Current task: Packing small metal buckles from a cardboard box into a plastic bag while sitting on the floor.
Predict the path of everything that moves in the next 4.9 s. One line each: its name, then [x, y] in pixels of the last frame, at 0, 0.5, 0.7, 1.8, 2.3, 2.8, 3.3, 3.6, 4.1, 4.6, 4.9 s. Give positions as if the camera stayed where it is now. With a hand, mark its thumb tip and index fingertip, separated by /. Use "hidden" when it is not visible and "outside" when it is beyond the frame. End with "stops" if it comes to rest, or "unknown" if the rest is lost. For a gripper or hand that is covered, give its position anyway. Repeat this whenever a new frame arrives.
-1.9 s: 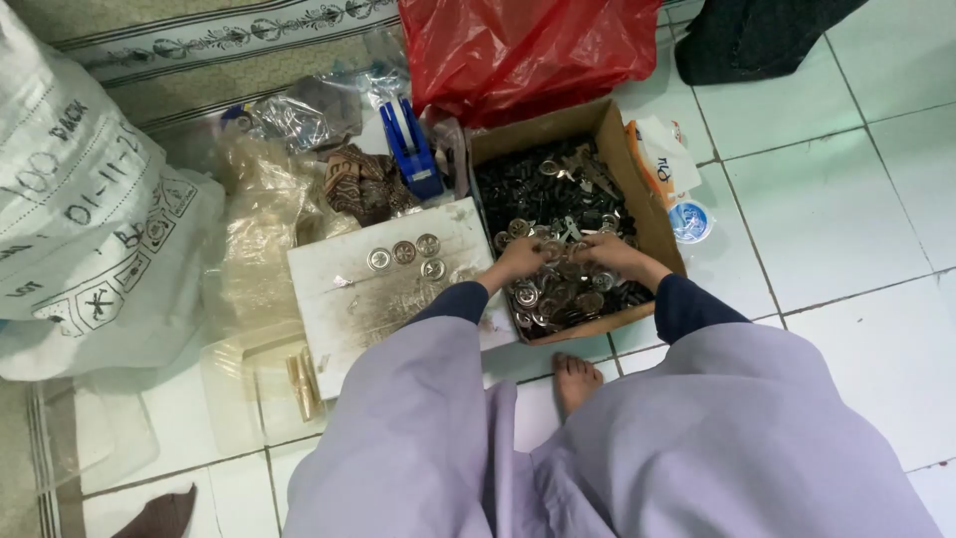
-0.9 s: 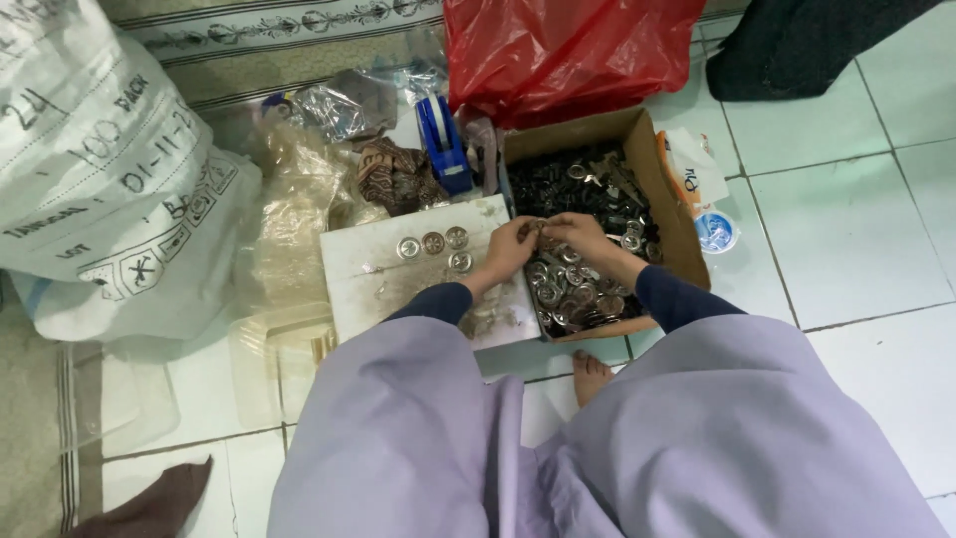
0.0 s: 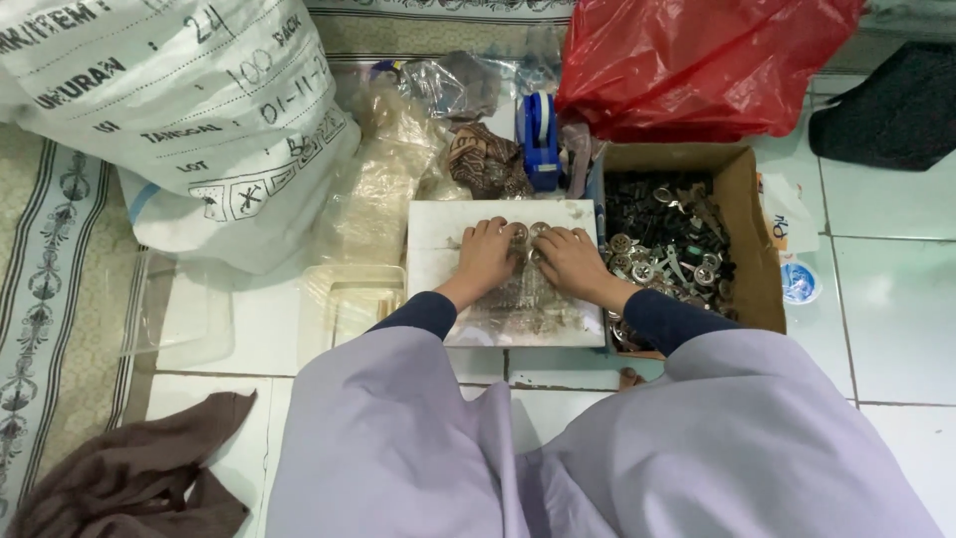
round metal buckle: hidden hidden hidden hidden hidden [646, 274] [646, 254] [625, 244] [619, 256] [609, 263] [606, 261]
left hand: [514, 255]/[517, 227] [513, 259]/[517, 239] [516, 257]/[520, 233] [608, 300]/[614, 286] [625, 292]/[628, 286] [638, 275]/[643, 262] [651, 259]/[643, 254] [626, 250]/[616, 250] [624, 247]/[611, 248] [612, 256]/[613, 257] [607, 251]/[610, 256]
right hand: [540, 263]/[534, 243] [543, 261]/[533, 244] [546, 255]/[537, 237] [647, 326]/[640, 293] [640, 320]/[638, 300] [655, 280]/[654, 280] [660, 259]/[654, 262] [629, 253]/[631, 230] [624, 261]/[622, 232] [602, 277]/[612, 246] [604, 274]/[614, 244]

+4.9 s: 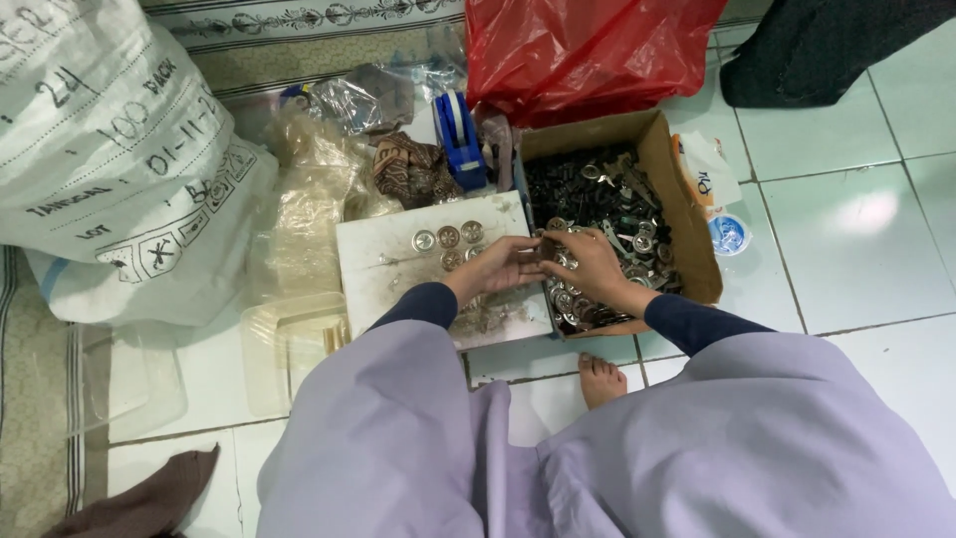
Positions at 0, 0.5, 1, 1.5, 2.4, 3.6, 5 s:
round metal buckle: [542, 250] [542, 248] [524, 243] [483, 249] hidden [443, 259] [438, 257]
left hand: [541, 240]/[547, 244] [538, 239]/[547, 240] [528, 239]/[533, 241] [469, 262]/[479, 252] [456, 274]/[447, 245] [436, 254]/[435, 229] [508, 227]/[507, 199]
right hand: [542, 262]/[546, 232] [543, 263]/[545, 230] [568, 252]/[573, 216] [496, 262]/[488, 240] [483, 284]/[466, 258] [501, 250]/[485, 230] [540, 214]/[536, 193]

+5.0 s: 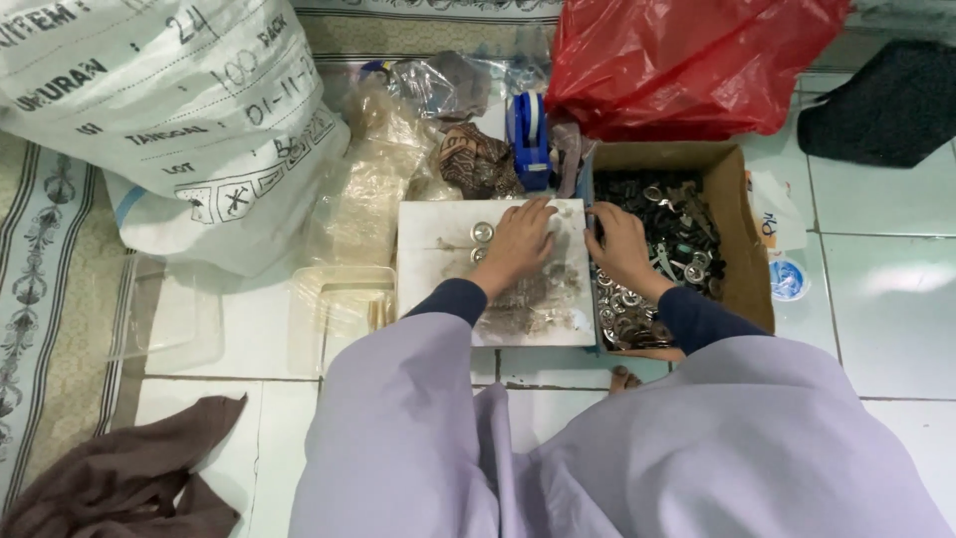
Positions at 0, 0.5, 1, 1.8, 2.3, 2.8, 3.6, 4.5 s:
round metal buckle: hidden hidden hidden hidden [649, 273] [617, 239] [542, 257] hidden
left hand: [553, 237]/[557, 209] [634, 302]/[643, 273] [608, 300]/[611, 291] [644, 265]/[630, 265] [652, 282]/[638, 274] [613, 249]/[614, 227] [507, 254]/[509, 222] [523, 251]/[521, 217]
right hand: [587, 230]/[587, 209] [649, 314]/[649, 268] [642, 324]/[639, 288] [646, 280]/[647, 279] [655, 275]/[657, 276] [626, 245]/[621, 246] [544, 262]/[542, 256] [547, 257]/[537, 228]

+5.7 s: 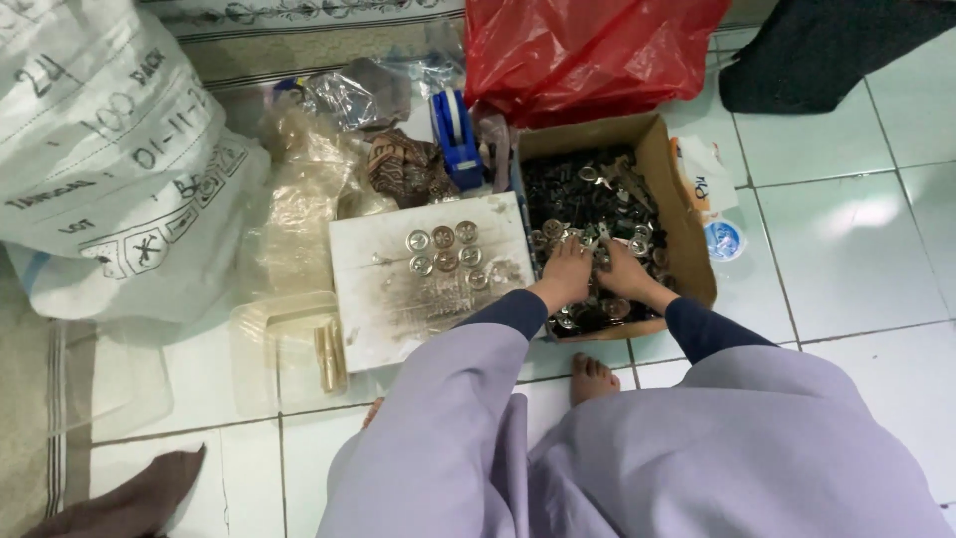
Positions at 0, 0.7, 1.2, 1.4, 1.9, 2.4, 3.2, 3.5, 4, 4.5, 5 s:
round metal buckle: hidden hidden hidden hidden [592, 244] [593, 236] [461, 264] stops
left hand: [583, 285]/[585, 251] [565, 285]/[571, 261] [588, 289]/[575, 276] [603, 257]/[591, 243] [586, 238]/[585, 237] [589, 232]/[588, 229] [457, 271]/[453, 264] [447, 272]/[445, 259] [449, 263]/[449, 244] [454, 262]/[449, 234] [460, 256]/[455, 228]
right hand: [594, 270]/[601, 238] [591, 291]/[593, 257] [599, 259]/[606, 254] [600, 253]/[602, 252] [598, 247]/[599, 246] [594, 240]/[593, 232] [481, 251]/[475, 238] [483, 256]/[476, 239] [475, 265]/[468, 246] [478, 261]/[466, 231] [479, 260]/[466, 232]

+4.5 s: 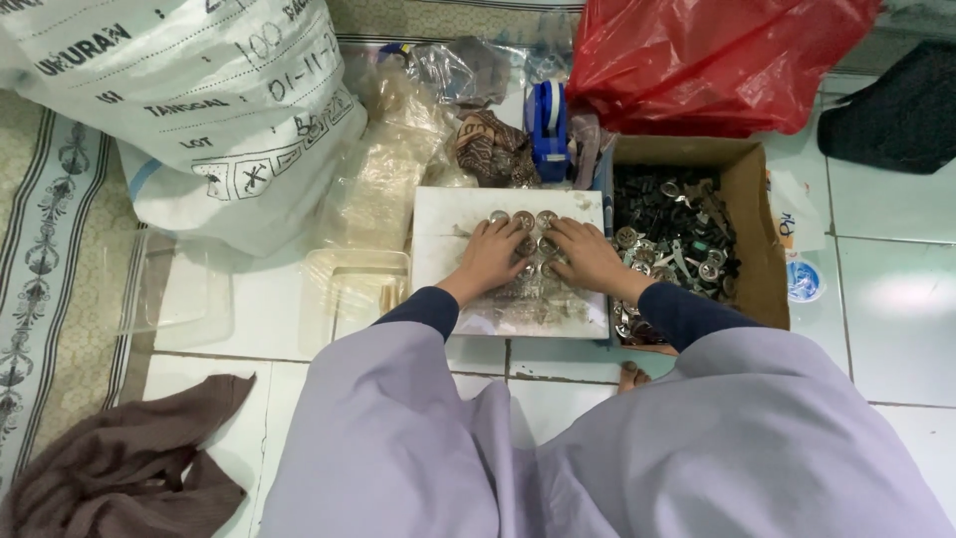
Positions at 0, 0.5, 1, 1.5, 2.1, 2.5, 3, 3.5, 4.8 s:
round metal buckle: hidden hidden hidden hidden hidden hidden [651, 262] [625, 228] [506, 255]
left hand: [527, 261]/[527, 233] [534, 256]/[534, 227] [646, 260]/[658, 231] [630, 300]/[638, 265] [630, 286]/[632, 284] [646, 293]/[641, 272] [658, 265]/[653, 261] [626, 222]/[634, 216] [509, 261]/[514, 221]
right hand: [550, 265]/[544, 232] [553, 264]/[544, 234] [651, 248]/[664, 211] [656, 310]/[663, 267] [667, 306]/[665, 279] [667, 285]/[661, 280] [665, 265]/[667, 256] [640, 222]/[638, 215] [539, 265]/[531, 229]

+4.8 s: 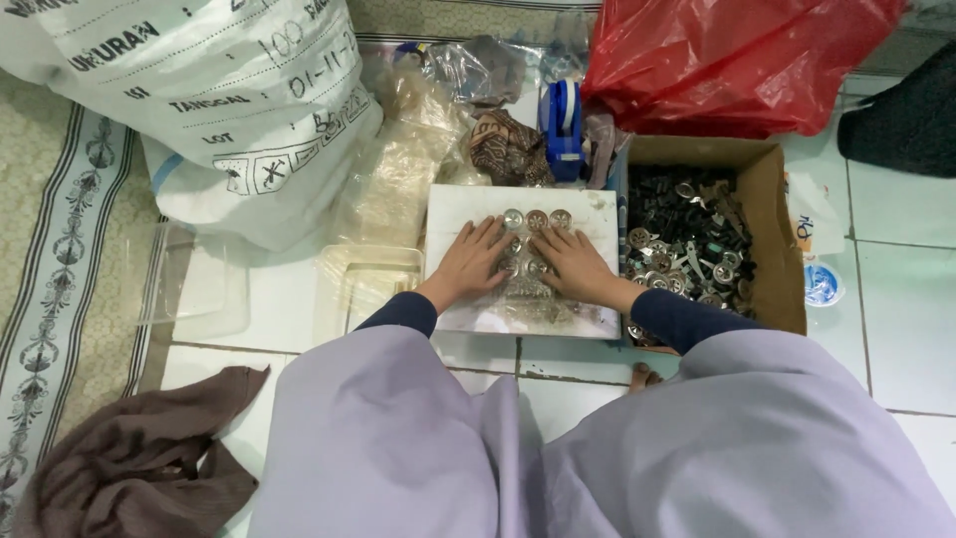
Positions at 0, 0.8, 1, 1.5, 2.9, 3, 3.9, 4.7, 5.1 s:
round metal buckle: [508, 266] hidden hidden hidden [481, 279] [481, 279] [481, 279] [481, 279] hidden
round metal buckle: hidden hidden hidden hidden hidden hidden [660, 273] [669, 265] [610, 218]
left hand: [510, 273]/[516, 233] [511, 267]/[521, 232] [515, 269]/[519, 241] [514, 268]/[517, 242] [634, 318]/[647, 284] [633, 321]/[649, 286] [655, 275]/[648, 266] [668, 260]/[669, 252] [607, 214]/[608, 207]
right hand: [541, 278]/[533, 241] [540, 274]/[532, 236] [540, 274]/[532, 237] [539, 274]/[530, 240] [665, 330]/[665, 287] [660, 328]/[660, 289] [676, 274]/[674, 273] [676, 262]/[670, 262] [621, 219]/[621, 208]

